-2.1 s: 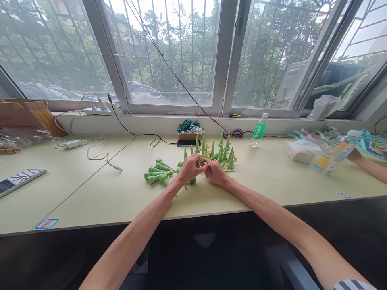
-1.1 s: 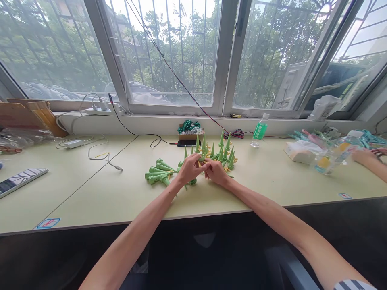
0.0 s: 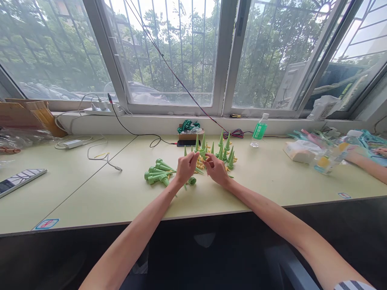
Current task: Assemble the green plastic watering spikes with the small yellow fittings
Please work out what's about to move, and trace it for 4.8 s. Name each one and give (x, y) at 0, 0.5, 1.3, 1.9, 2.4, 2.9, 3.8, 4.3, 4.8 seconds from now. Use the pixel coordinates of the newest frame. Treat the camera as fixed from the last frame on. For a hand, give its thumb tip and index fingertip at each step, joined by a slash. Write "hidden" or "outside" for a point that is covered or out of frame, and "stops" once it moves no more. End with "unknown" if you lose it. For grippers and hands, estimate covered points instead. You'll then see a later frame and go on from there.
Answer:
left hand: (198, 154)/(193, 164) (204, 159)/(201, 155) (203, 158)/(202, 159) (203, 159)/(200, 163) (200, 155)/(195, 165) (199, 152)/(198, 164) (201, 153)/(199, 167) (202, 154)/(200, 166) (204, 157)/(201, 166)

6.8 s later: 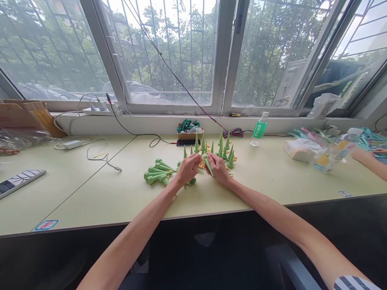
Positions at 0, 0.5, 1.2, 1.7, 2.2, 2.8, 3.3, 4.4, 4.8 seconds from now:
left hand: (200, 160)/(201, 163) (201, 159)/(201, 164) (200, 155)/(197, 162) (202, 154)/(197, 162) (202, 155)/(198, 163) (205, 159)/(201, 166) (207, 161)/(204, 168) (206, 163)/(207, 157) (206, 165)/(206, 161)
right hand: (208, 155)/(203, 157) (208, 156)/(204, 155) (205, 160)/(205, 154) (206, 160)/(205, 155) (206, 159)/(206, 150) (205, 158)/(206, 150) (206, 157)/(206, 151) (208, 157)/(202, 151) (208, 157)/(202, 153)

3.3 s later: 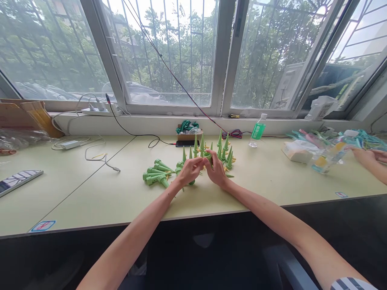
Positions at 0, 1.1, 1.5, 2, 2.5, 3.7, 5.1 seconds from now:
green plastic watering spike: (207, 158) (203, 157) (203, 160) (202, 161) (201, 162) (197, 159) (199, 162)
left hand: (206, 162)/(204, 169) (205, 164)/(206, 158) (205, 166)/(205, 162) (204, 167)/(204, 163) (204, 166)/(203, 165) (201, 161)/(198, 161) (201, 164)/(199, 163)
right hand: (205, 158)/(205, 152) (207, 158)/(201, 152) (207, 158)/(201, 154) (208, 156)/(202, 156) (209, 156)/(202, 160) (203, 162)/(202, 157) (204, 160)/(201, 159)

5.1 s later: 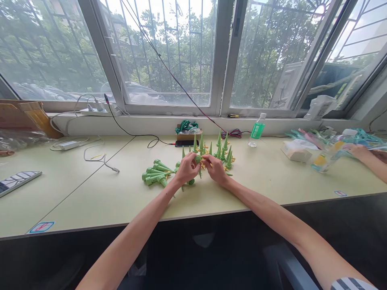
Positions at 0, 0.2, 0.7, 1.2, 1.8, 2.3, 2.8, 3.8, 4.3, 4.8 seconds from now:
right hand: (203, 160)/(200, 159) (203, 160)/(201, 160) (203, 161)/(200, 160) (203, 161)/(201, 164) (203, 161)/(203, 167) (204, 160)/(207, 167) (206, 158)/(209, 166) (203, 160)/(202, 156) (205, 159)/(204, 160) (205, 160)/(205, 163)

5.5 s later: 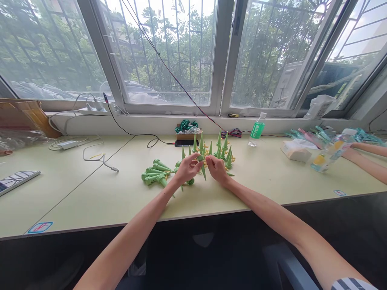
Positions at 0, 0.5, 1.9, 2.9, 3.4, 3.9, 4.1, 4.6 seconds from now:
left hand: (206, 164)/(203, 159) (205, 162)/(203, 160) (203, 157)/(199, 155) (202, 157)/(199, 168) (205, 164)/(206, 163) (206, 164)/(206, 161) (206, 161)/(206, 159) (204, 158)/(201, 169)

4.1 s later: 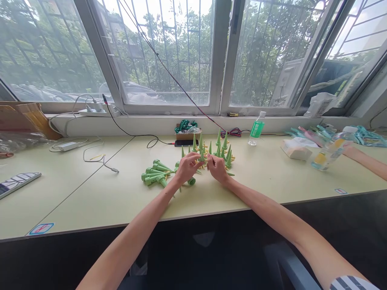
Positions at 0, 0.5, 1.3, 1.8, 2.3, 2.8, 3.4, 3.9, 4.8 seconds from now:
left hand: (205, 161)/(205, 159) (203, 158)/(200, 169) (205, 166)/(200, 166) (203, 158)/(200, 166) (201, 156)/(200, 170) (207, 167)/(204, 167) (205, 161)/(204, 161) (201, 157)/(201, 170) (206, 165)/(201, 163)

